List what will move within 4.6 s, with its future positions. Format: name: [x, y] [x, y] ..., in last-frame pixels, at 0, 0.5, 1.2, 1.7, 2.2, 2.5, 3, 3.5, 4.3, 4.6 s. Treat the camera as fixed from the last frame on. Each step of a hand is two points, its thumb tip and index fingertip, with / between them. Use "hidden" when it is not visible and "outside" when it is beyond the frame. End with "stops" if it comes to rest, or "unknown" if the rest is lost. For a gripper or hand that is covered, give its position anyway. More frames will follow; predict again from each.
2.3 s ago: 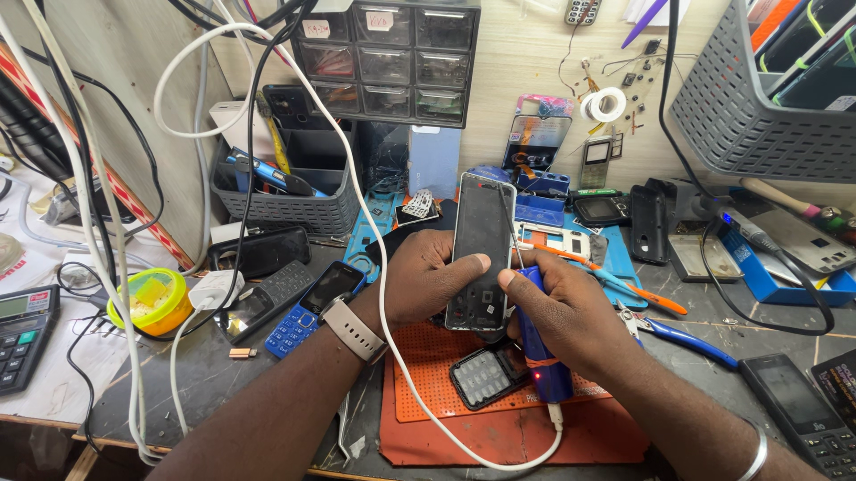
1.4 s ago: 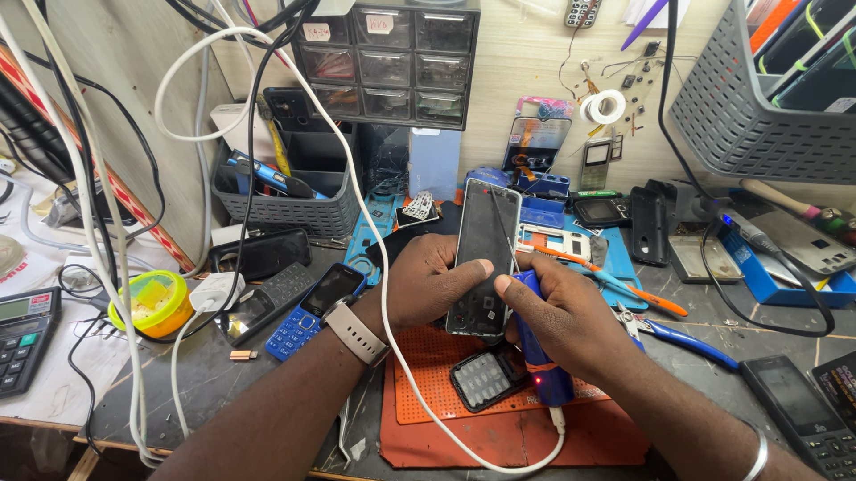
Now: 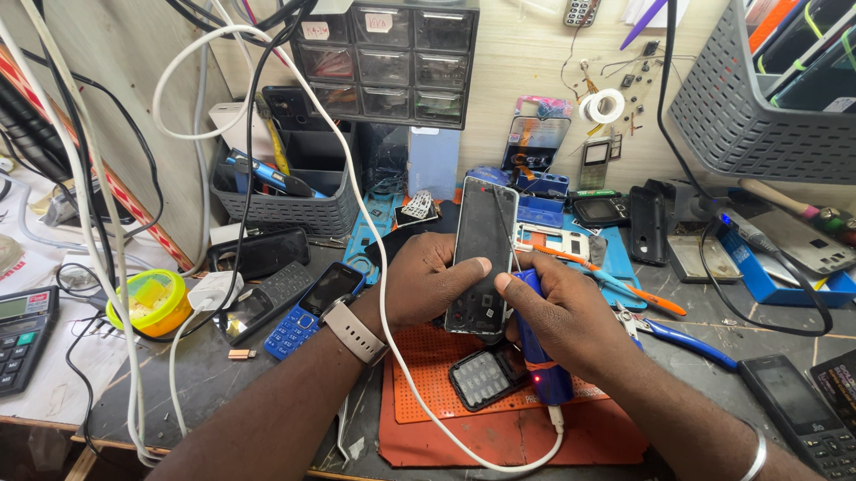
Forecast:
grey smartphone back cover: [483, 255] [480, 254] [483, 259] [483, 258] [483, 257] [483, 256] [480, 276] [481, 245] [394, 185] [394, 186]
blue corded glue remover tool: [542, 341] [542, 340] [543, 341] [542, 341] [543, 340] [542, 340] [567, 304] [572, 298] [547, 343] [550, 348]
left hand: [484, 265]/[480, 284] [482, 264]/[479, 281] [486, 270]/[481, 286] [484, 268]/[483, 283] [483, 267]/[483, 282] [484, 267]/[484, 283] [480, 283]/[495, 291] [418, 180]/[481, 210] [417, 182]/[437, 199] [418, 185]/[438, 201]
right hand: [500, 281]/[494, 269] [501, 282]/[496, 275] [502, 282]/[495, 267] [501, 281]/[493, 268] [502, 281]/[495, 271] [501, 281]/[495, 272] [544, 240]/[541, 239] [544, 254]/[543, 241] [495, 278]/[503, 298] [490, 287]/[500, 305]

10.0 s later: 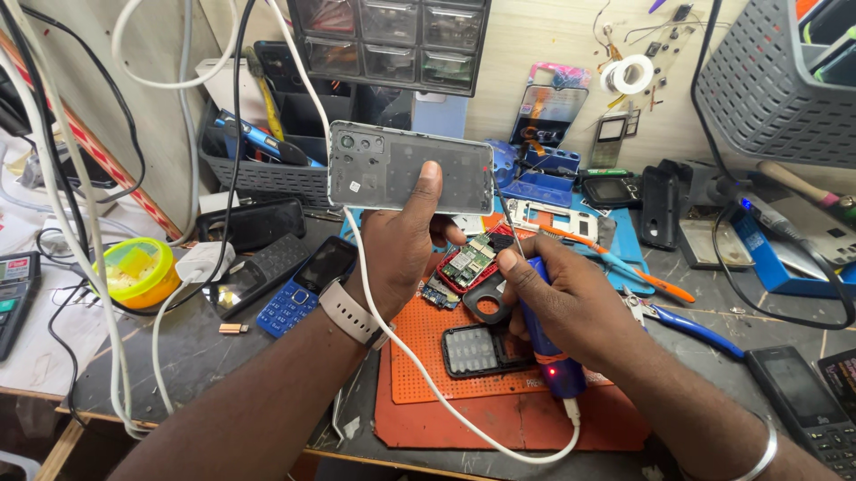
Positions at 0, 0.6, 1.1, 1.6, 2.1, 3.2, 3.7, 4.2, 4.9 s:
grey smartphone back cover: [411, 168] [415, 165] [411, 165] [417, 168] [406, 165] [410, 165] [460, 196] [461, 218] [432, 193]
blue corded glue remover tool: [550, 331] [551, 323] [549, 328] [550, 327] [549, 324] [537, 277] [582, 455] [575, 460] [566, 462]
left hand: [432, 167]/[459, 185] [436, 165]/[459, 189] [432, 163]/[456, 185] [436, 168]/[459, 189] [427, 161]/[458, 180] [432, 164]/[450, 173] [481, 215]/[483, 240] [468, 232]/[513, 211] [425, 162]/[471, 185]
right hand: [504, 257]/[506, 277] [514, 247]/[512, 271] [503, 256]/[509, 282] [508, 253]/[507, 280] [514, 248]/[513, 275] [530, 242]/[541, 209] [567, 386]/[561, 357] [546, 387]/[551, 358] [518, 395]/[532, 375]

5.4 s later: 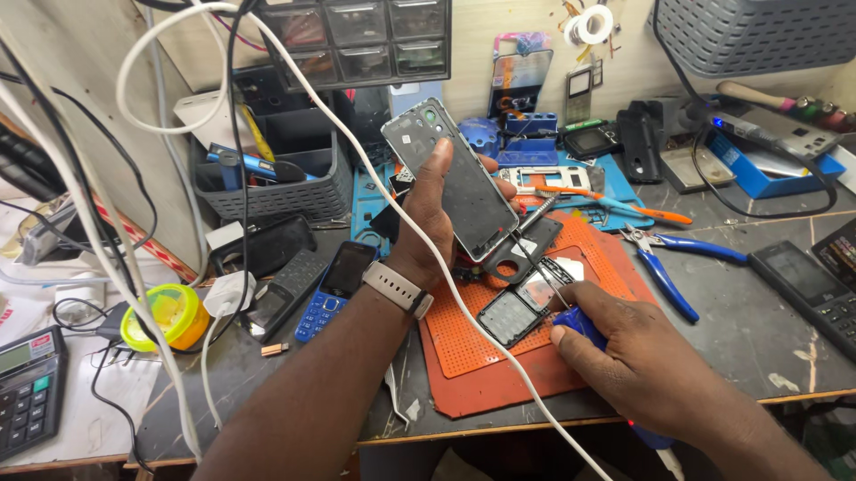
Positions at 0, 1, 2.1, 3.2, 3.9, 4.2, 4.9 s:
left hand: [439, 143]/[489, 163] [427, 139]/[490, 164] stops

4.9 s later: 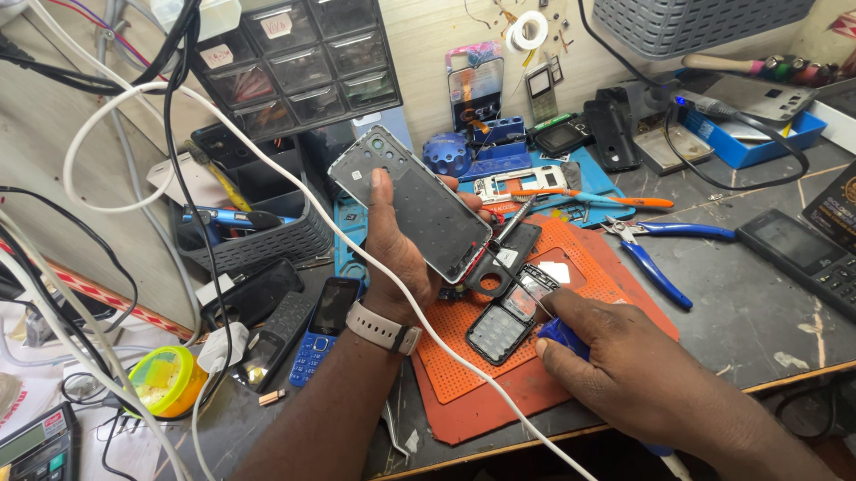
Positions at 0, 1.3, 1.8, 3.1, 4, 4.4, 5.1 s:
grey smartphone back cover: [411, 204] [410, 201] [413, 210] [419, 206] [418, 210] [427, 213] [410, 211]
left hand: [368, 173]/[447, 183] [369, 172]/[448, 183] [371, 173]/[441, 179] [377, 175]/[456, 190] [378, 178]/[454, 190] [392, 178]/[465, 190] [367, 176]/[446, 185]

